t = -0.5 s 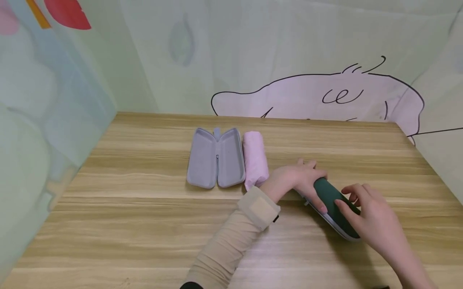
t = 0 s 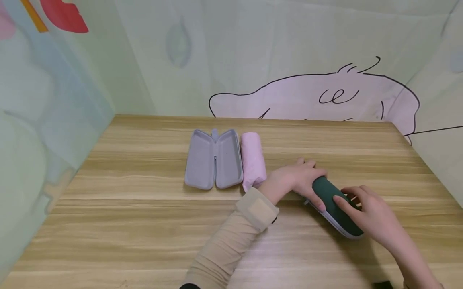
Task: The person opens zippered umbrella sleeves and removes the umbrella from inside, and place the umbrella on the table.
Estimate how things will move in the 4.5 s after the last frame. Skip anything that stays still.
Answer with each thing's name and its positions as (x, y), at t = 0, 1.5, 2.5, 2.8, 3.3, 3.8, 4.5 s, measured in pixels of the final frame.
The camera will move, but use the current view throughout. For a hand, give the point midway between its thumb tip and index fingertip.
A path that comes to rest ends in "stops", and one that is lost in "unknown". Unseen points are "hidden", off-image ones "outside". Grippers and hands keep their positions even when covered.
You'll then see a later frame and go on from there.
dark green zippered umbrella case: (331, 201) (336, 198) stops
left hand: (316, 195) (324, 191) (319, 180) (326, 185) (334, 183) (341, 186) (346, 187)
right hand: (326, 193) (330, 194) (331, 192) (331, 191) (339, 194) (340, 194) (339, 189)

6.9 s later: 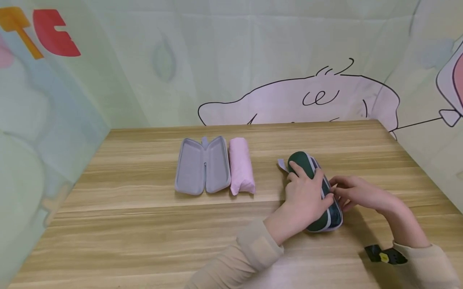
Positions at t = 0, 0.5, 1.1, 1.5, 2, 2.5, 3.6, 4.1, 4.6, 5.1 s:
dark green zippered umbrella case: (315, 191) (314, 193) (311, 193) (311, 192) (309, 193) (307, 194) (300, 194) stops
dark teal folded umbrella: (328, 197) (328, 197) (328, 197) (328, 197) (328, 197) (328, 197) (307, 190) stops
left hand: (315, 180) (311, 181) (301, 177) (298, 175) (292, 175) (287, 175) (275, 180) stops
right hand: (318, 188) (317, 188) (316, 188) (316, 186) (313, 178) (306, 177) (298, 189) stops

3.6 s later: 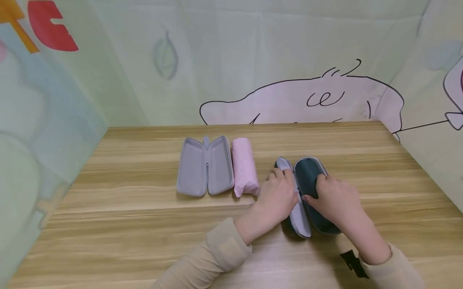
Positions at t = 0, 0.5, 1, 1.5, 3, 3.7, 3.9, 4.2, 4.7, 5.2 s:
dark teal folded umbrella: (318, 195) (317, 196) (318, 196) (317, 194) (337, 180) (348, 178) (351, 176) (351, 176) (351, 179) (351, 183)
right hand: (303, 191) (302, 191) (303, 191) (303, 190) (323, 174) (331, 170) (334, 168) (335, 168) (335, 171) (334, 177)

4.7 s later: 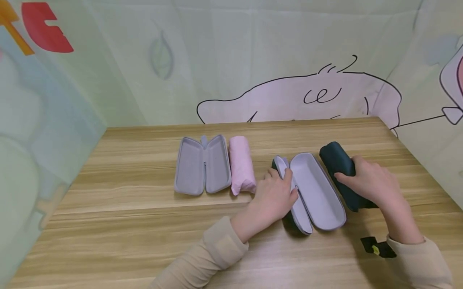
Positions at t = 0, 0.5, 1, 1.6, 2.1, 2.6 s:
dark teal folded umbrella: (347, 176) (347, 180) (346, 182) (347, 185) stops
right hand: (332, 168) (331, 174) stops

